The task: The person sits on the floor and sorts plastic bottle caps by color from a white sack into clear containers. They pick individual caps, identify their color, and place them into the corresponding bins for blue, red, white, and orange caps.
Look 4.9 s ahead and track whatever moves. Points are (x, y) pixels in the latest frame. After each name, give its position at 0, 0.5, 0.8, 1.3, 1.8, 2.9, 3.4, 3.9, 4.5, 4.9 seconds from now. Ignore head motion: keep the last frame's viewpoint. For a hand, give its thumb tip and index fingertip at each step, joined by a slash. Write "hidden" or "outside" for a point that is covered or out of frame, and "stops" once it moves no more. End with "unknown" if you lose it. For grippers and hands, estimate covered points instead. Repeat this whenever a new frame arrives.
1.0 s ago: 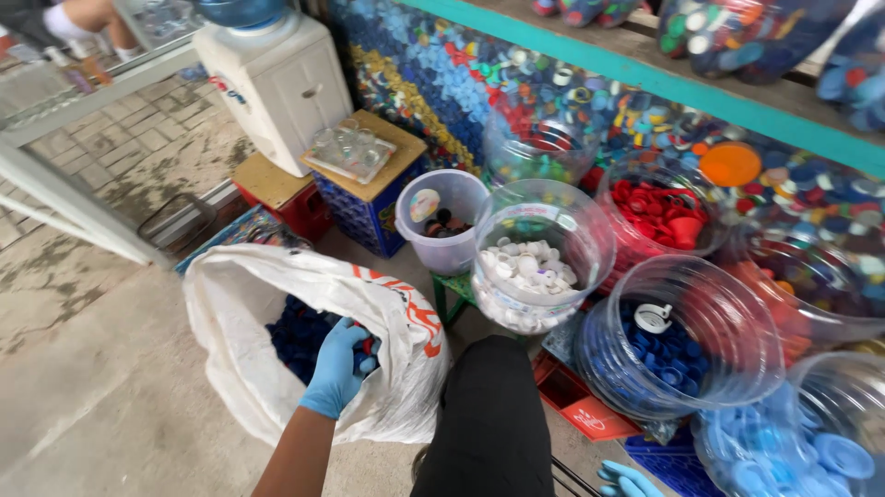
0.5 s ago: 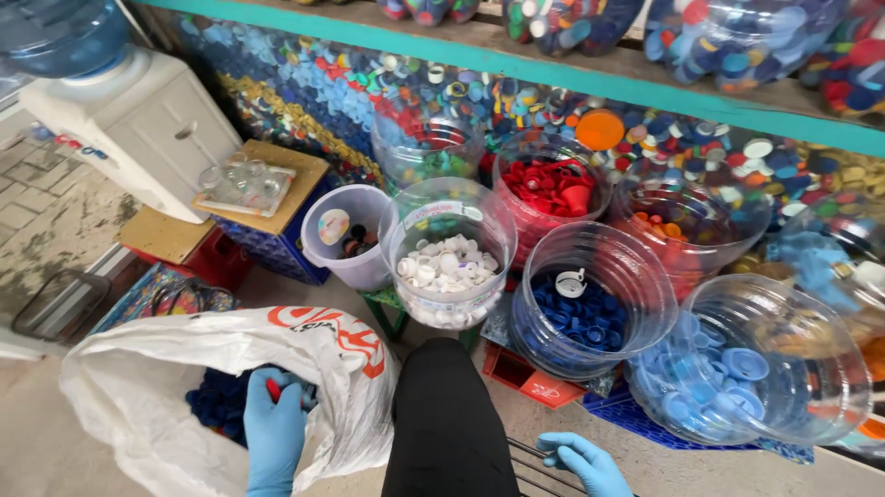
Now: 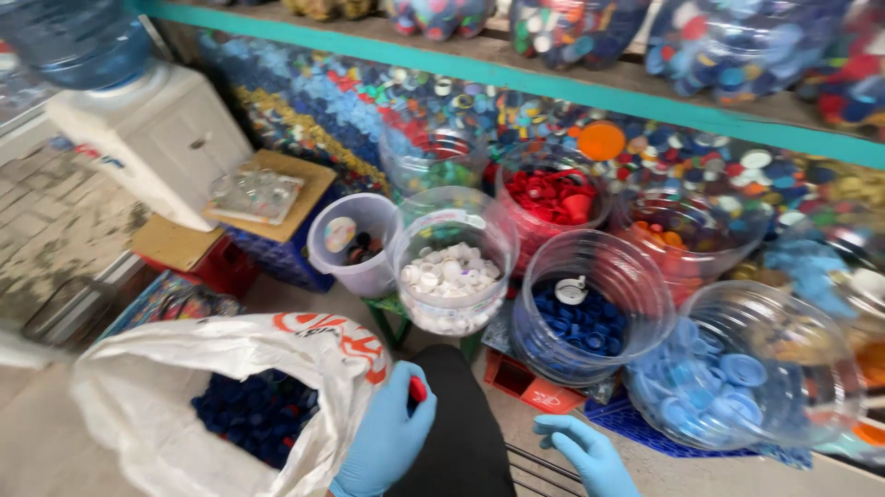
red bottle cap: (416, 391) (565, 422) (591, 316) (620, 125) hidden hidden hidden hidden hidden hidden
red bottle cap: hidden hidden hidden (557, 460) (558, 404) (552, 357) (598, 139) hidden hidden hidden
handful of dark blue bottle caps: (412, 406) (492, 416) (537, 421) (539, 456) (531, 420) (528, 400) (528, 423) (519, 403) (529, 419) (544, 438)
left hand: (429, 397)/(423, 397) (570, 436)/(559, 427) (564, 424)/(550, 429) (544, 450)/(558, 436) (545, 407)/(554, 380) (535, 379)/(544, 359) (532, 401)/(545, 386) (521, 380)/(531, 371) (540, 383)/(542, 399) (546, 391)/(563, 410)
right hand: (554, 430)/(538, 423) (567, 420)/(558, 397) (594, 318)/(587, 294) (626, 135)/(622, 110) (605, 188)/(583, 176) (556, 372)/(554, 357) (592, 150)/(595, 138) (594, 176)/(591, 168) (611, 473)/(594, 459) (600, 445)/(592, 420)

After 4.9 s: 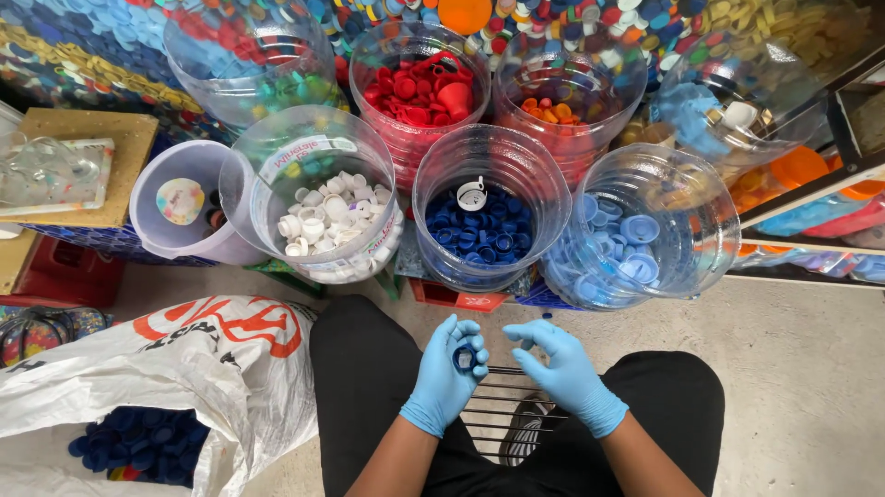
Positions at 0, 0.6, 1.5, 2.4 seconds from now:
handful of dark blue bottle caps: (463, 362) (472, 366) (481, 352) (491, 337)
dark blue cap with pale inside: (465, 359) (481, 354) (552, 196) (540, 308)
left hand: (457, 315)/(476, 330) (455, 322)/(489, 329) (483, 365)/(489, 337) (486, 333)/(487, 308)
right hand: (516, 352)/(504, 331) (480, 364)/(468, 335) (546, 212)/(556, 174) (506, 310)/(491, 282)

